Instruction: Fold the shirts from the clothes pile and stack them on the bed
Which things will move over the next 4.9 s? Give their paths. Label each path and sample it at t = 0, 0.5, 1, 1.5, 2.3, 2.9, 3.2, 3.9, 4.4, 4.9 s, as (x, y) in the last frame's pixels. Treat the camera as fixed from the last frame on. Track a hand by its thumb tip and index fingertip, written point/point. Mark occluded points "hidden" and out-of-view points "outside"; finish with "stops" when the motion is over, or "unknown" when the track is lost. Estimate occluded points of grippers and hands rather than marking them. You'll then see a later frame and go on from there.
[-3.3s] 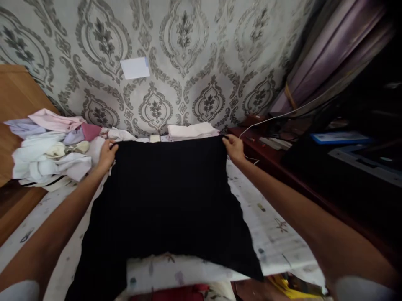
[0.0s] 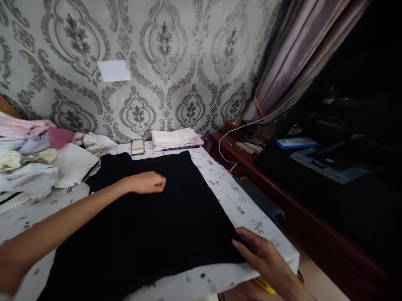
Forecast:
black T-shirt: (141, 213) (157, 206) (161, 204) (164, 202) (161, 203) (162, 206) (160, 212) (160, 212) (158, 212) (153, 212)
left hand: (162, 188)/(161, 192) (185, 144)/(187, 144) (193, 151)/(197, 149) (136, 175)/(138, 169) (122, 151)/(119, 151) (115, 175)/(119, 171) (107, 190)/(110, 191) (97, 196)/(107, 193) (116, 183)/(121, 179) (118, 192)/(121, 181)

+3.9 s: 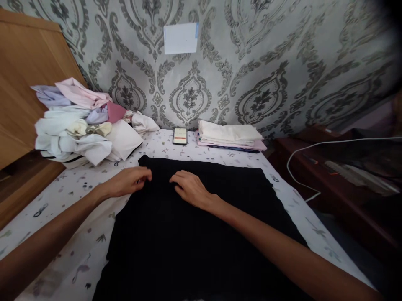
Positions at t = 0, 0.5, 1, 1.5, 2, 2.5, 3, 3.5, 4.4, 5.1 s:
black T-shirt: (200, 221) (197, 220) (198, 225) stops
left hand: (140, 182)/(149, 181) (156, 171)/(160, 168) (157, 182)/(161, 171) (158, 190)/(161, 180) (150, 186)/(155, 186) (147, 192)/(152, 195) (155, 192)/(160, 189) (150, 195)/(152, 179) (147, 178)/(151, 175) (142, 159)/(143, 156)
right hand: (175, 186)/(169, 184) (183, 173)/(180, 170) (202, 172)/(200, 176) (234, 192)/(225, 187) (180, 188)/(175, 188) (192, 197)/(184, 190) (275, 188)/(264, 185) (173, 194)/(168, 193) (157, 187)/(153, 181) (171, 164)/(170, 169)

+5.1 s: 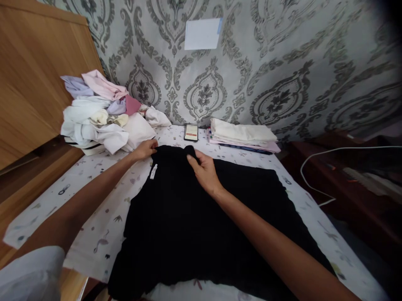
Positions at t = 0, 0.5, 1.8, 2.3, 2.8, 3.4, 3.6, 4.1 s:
black T-shirt: (209, 216) (210, 217) (201, 208) (208, 210) (211, 215) (209, 215) (213, 215) (213, 215)
left hand: (155, 151)/(156, 149) (151, 149)/(156, 151) (222, 178)/(225, 164) (278, 179)/(273, 174) (209, 161)/(209, 155) (205, 173)/(206, 160) (197, 177)/(200, 160) (184, 223)/(194, 199)
right hand: (188, 155)/(185, 160) (172, 196)/(166, 189) (298, 179)/(292, 180) (297, 173)/(283, 183) (268, 165)/(269, 169) (273, 170)/(280, 169) (263, 178)/(267, 165) (277, 240)/(268, 216)

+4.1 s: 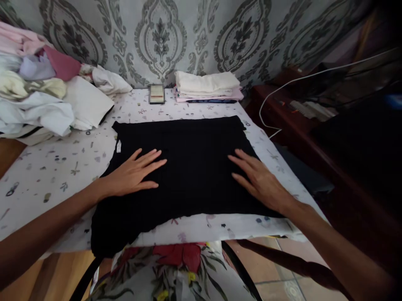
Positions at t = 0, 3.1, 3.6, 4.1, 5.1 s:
black T-shirt: (182, 167) (183, 151) (178, 151) (179, 150) (183, 147)
left hand: (158, 182)/(166, 159) (130, 139)/(128, 136) (125, 138)/(128, 139) (125, 135)/(126, 136) (129, 149)/(127, 141)
right hand: (236, 171)/(230, 155) (258, 149)/(265, 160) (252, 148)/(255, 152) (259, 151)/(257, 155) (138, 132)/(141, 136)

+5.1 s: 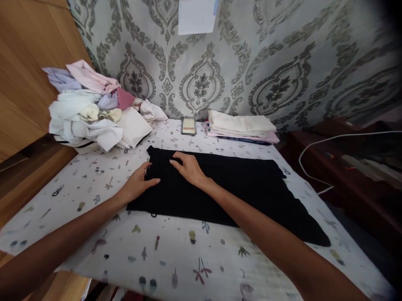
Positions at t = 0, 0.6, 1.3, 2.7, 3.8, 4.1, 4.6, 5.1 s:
left hand: (161, 178)/(158, 167) (171, 184)/(170, 184) (174, 188)/(173, 174) (174, 179)/(180, 168) (194, 159)/(190, 147) (174, 160)/(165, 148) (155, 146)/(151, 141) (160, 160)/(160, 157)
right hand: (171, 161)/(172, 164) (170, 162)/(170, 164) (161, 159)/(159, 161) (176, 196)/(175, 179) (265, 160)/(259, 154) (252, 165)/(257, 158) (248, 160)/(253, 153) (181, 168)/(180, 163)

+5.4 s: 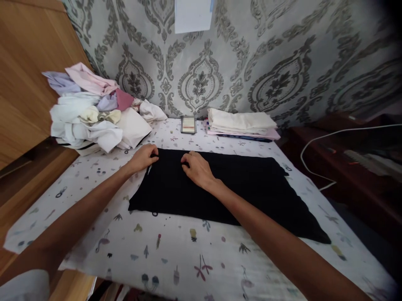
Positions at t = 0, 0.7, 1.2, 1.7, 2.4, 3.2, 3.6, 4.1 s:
black T-shirt: (214, 186) (213, 185) (214, 185) (224, 184) (258, 196) (246, 189) stops
left hand: (157, 156)/(157, 153) (159, 144)/(153, 148) (164, 162)/(160, 159) (175, 159)/(174, 150) (219, 161)/(216, 158) (198, 156)/(199, 148) (189, 149)/(183, 151) (197, 152)/(196, 149)
right hand: (184, 164)/(179, 162) (175, 149)/(170, 148) (182, 146)/(174, 145) (198, 148)/(189, 145) (231, 150)/(210, 145) (196, 164)/(199, 155) (182, 193)/(176, 178) (206, 168)/(197, 156)

